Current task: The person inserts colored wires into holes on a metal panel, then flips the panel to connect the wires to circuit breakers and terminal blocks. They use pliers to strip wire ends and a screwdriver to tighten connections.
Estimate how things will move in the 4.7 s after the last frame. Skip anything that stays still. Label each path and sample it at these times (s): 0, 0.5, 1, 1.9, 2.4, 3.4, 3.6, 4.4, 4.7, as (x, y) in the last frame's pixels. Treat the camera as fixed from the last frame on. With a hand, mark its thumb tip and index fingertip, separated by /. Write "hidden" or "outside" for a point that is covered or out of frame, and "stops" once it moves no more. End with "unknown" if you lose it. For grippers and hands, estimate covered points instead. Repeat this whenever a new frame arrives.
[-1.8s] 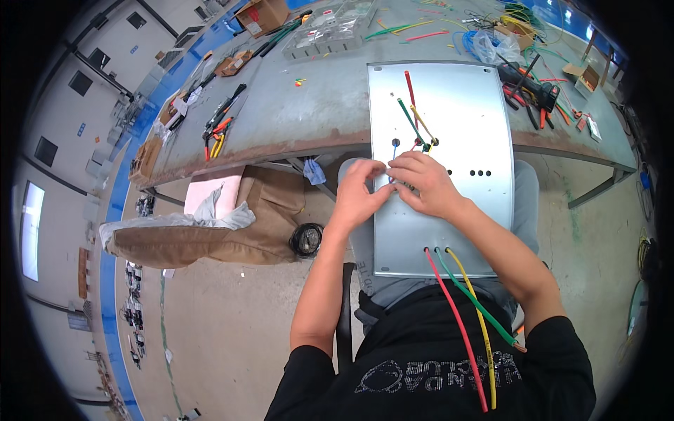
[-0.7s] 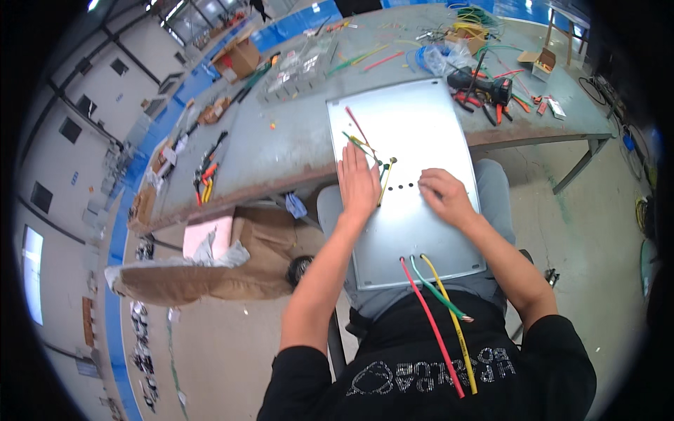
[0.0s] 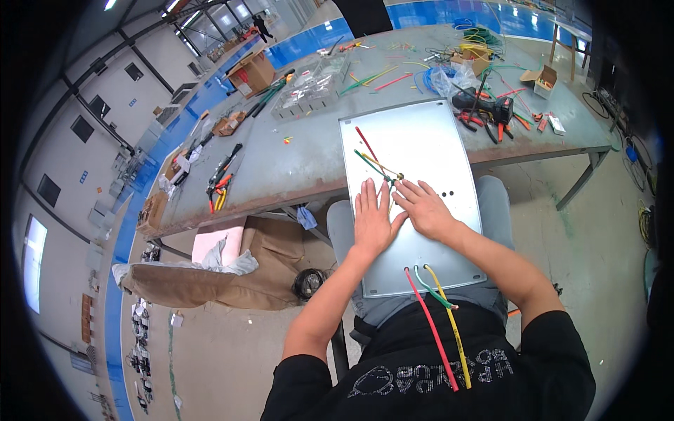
short yellow wire: (379, 165) (374, 164) (419, 212) (427, 213) (424, 213) (419, 201) (419, 201) (409, 187) (410, 182)
left hand: (406, 213)/(382, 183) (386, 190)/(387, 177) (397, 205)/(404, 179) (438, 154)/(432, 135) (406, 194)/(411, 191) (404, 187)/(407, 177) (406, 184)/(407, 174) (406, 177)/(403, 172) (416, 174)/(412, 180)
right hand: (408, 212)/(396, 193) (397, 177)/(387, 168) (421, 201)/(412, 195) (428, 227)/(436, 225) (424, 218)/(421, 206) (416, 205)/(412, 198) (418, 211)/(414, 208) (425, 218)/(424, 214) (422, 206)/(421, 202)

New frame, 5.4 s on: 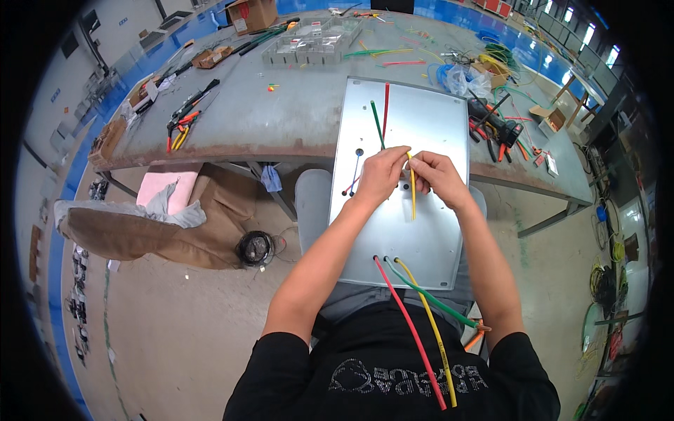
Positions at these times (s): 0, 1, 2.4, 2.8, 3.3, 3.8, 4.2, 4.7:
short yellow wire: (413, 179) (405, 161) (402, 151) (400, 152) (413, 163) hidden hidden hidden
short green wire: (378, 124) (378, 124) (378, 124) (378, 124) (378, 124) (378, 124) (378, 124) (388, 139)
left hand: (405, 157)/(408, 150) (406, 148)/(408, 141) (401, 176)/(404, 169) (399, 170)/(403, 163) (409, 176)/(403, 178) (408, 192)/(405, 188) (373, 170)/(374, 159) (379, 168)/(383, 155)
right hand: (411, 160)/(411, 174) (412, 124)/(407, 144) (406, 175)/(406, 171) (404, 177)/(403, 170) (409, 193)/(411, 186) (390, 137)/(390, 121) (393, 145)/(397, 129) (398, 138)/(401, 126)

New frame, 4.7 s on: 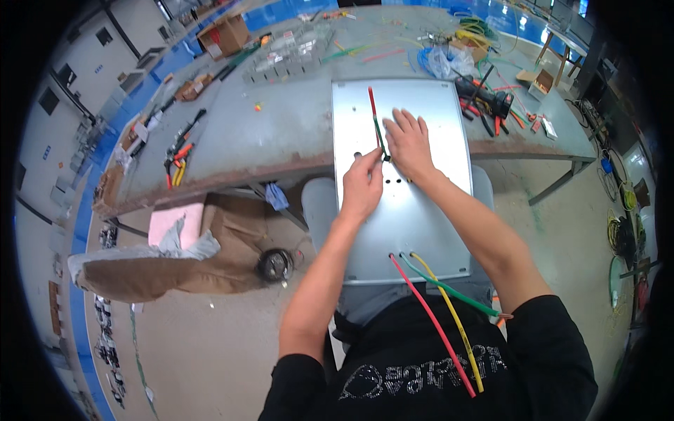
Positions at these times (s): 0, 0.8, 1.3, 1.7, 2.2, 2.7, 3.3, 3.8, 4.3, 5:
short green wire: (380, 137) (410, 201) (409, 195) (410, 198) (403, 171) (400, 170) (392, 150) (397, 163) (400, 171) hidden
left hand: (378, 165)/(379, 152) (433, 139)/(430, 117) (388, 155)/(395, 147) (388, 179)/(393, 169) (382, 156)/(384, 148) (387, 149)/(387, 146) (386, 140)/(386, 144) (399, 172)/(394, 151) (400, 172)/(397, 150) (436, 147)/(430, 127)
right hand: (390, 132)/(391, 119) (408, 215)/(420, 217) (400, 206)/(405, 195) (400, 193)/(395, 189) (394, 167)/(386, 160) (404, 194)/(402, 190) (399, 172)/(401, 167) (408, 184)/(405, 177) (423, 174)/(417, 170) (457, 163)/(457, 151)

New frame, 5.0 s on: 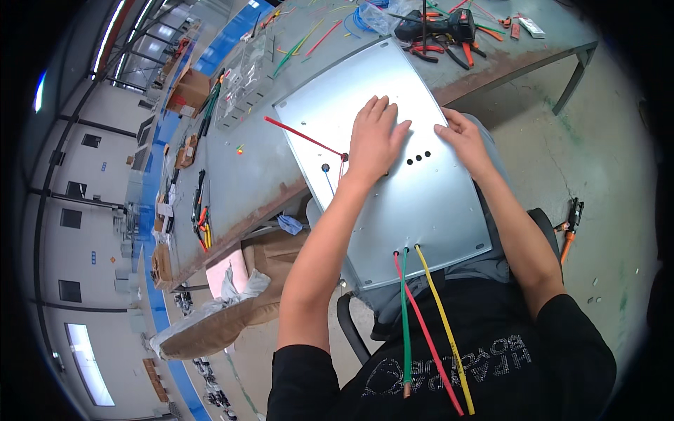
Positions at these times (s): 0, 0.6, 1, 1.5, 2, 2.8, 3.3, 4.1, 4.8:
short red wire: (304, 137) (304, 137) (304, 137) (304, 137) (304, 137) (304, 137) (304, 137) (312, 136) (370, 207)
left hand: (404, 122)/(390, 102) (403, 125)/(393, 112) (396, 118)/(392, 113) (390, 121)/(384, 115) (398, 130)/(384, 118) (433, 152)/(406, 121) (416, 135)/(394, 105) (339, 167)/(335, 153) (373, 113)/(360, 91)
right hand: (438, 126)/(435, 111) (444, 123)/(432, 122) (418, 139)/(410, 147) (409, 138)/(400, 145) (405, 140)/(396, 147) (411, 143)/(402, 149) (414, 141)/(404, 145) (416, 100)/(403, 90) (413, 228)/(406, 224)

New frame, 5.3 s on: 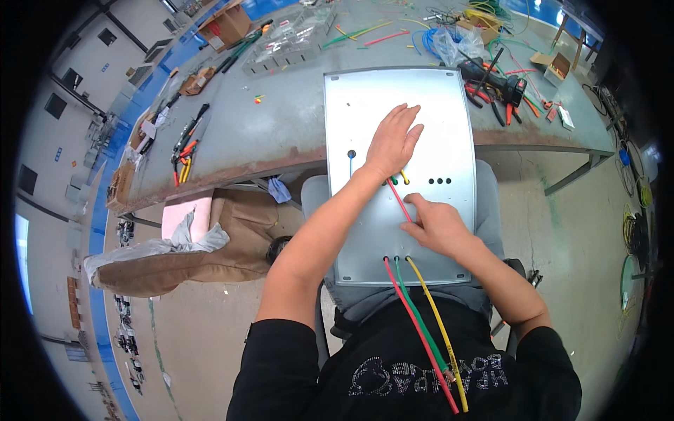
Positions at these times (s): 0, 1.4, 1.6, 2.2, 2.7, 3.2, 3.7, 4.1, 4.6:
short red wire: (400, 201) (384, 170) (386, 164) (378, 142) (385, 155) (381, 161) stops
left hand: (420, 129)/(415, 109) (370, 142)/(375, 136) (376, 139)/(381, 130) (375, 129)/(380, 128) (388, 170)/(385, 141) (402, 127)/(397, 110) (436, 151)/(419, 122) (430, 148)/(422, 121) (431, 143)/(420, 117)
right hand: (403, 226)/(409, 205) (386, 176)/(383, 172) (400, 195)/(397, 189) (388, 175)/(387, 169) (392, 181)/(389, 173) (431, 166)/(425, 161) (472, 151)/(476, 141) stops

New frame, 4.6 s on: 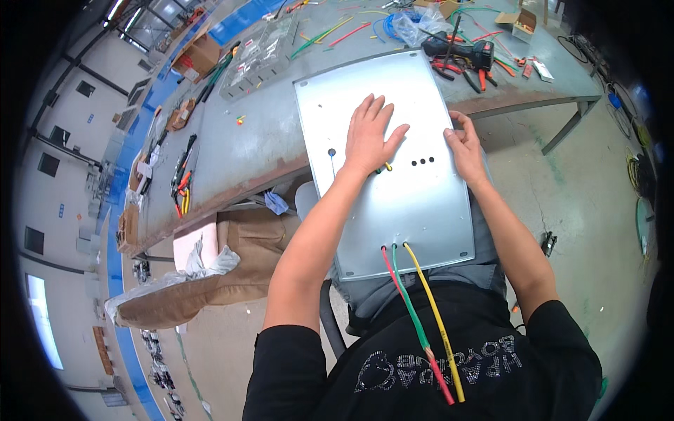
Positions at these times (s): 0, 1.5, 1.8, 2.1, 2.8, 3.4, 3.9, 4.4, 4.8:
silver metal panel: (386, 166) (384, 166) (384, 166) (384, 166) (389, 159) (386, 157) (387, 158) (382, 157) (383, 153)
long red wire: (418, 325) (367, 183) (392, 158) (409, 159) (433, 147) (435, 132) (420, 147) (418, 153) (415, 138)
long green wire: (409, 305) (409, 305) (409, 305) (409, 305) (452, 155) (438, 131) (431, 147) (429, 149) (433, 136)
long yellow wire: (440, 319) (469, 194) (441, 163) (436, 161) (474, 161) (474, 161) (451, 153) (447, 152) (440, 139)
left hand: (406, 131)/(391, 108) (387, 240)/(388, 227) (391, 229)/(382, 228) (398, 216)/(383, 218) (430, 209)/(387, 162) (415, 177)/(400, 146) (447, 250)/(463, 215) (451, 245)/(461, 204) (448, 225)/(456, 186)
right hand: (447, 130)/(450, 115) (412, 234)/(423, 228) (411, 218)/(427, 222) (408, 209)/(420, 212) (445, 153)/(451, 129) (447, 207)/(449, 162) (440, 152)/(447, 133) (439, 153)/(441, 151) (432, 148)/(436, 148)

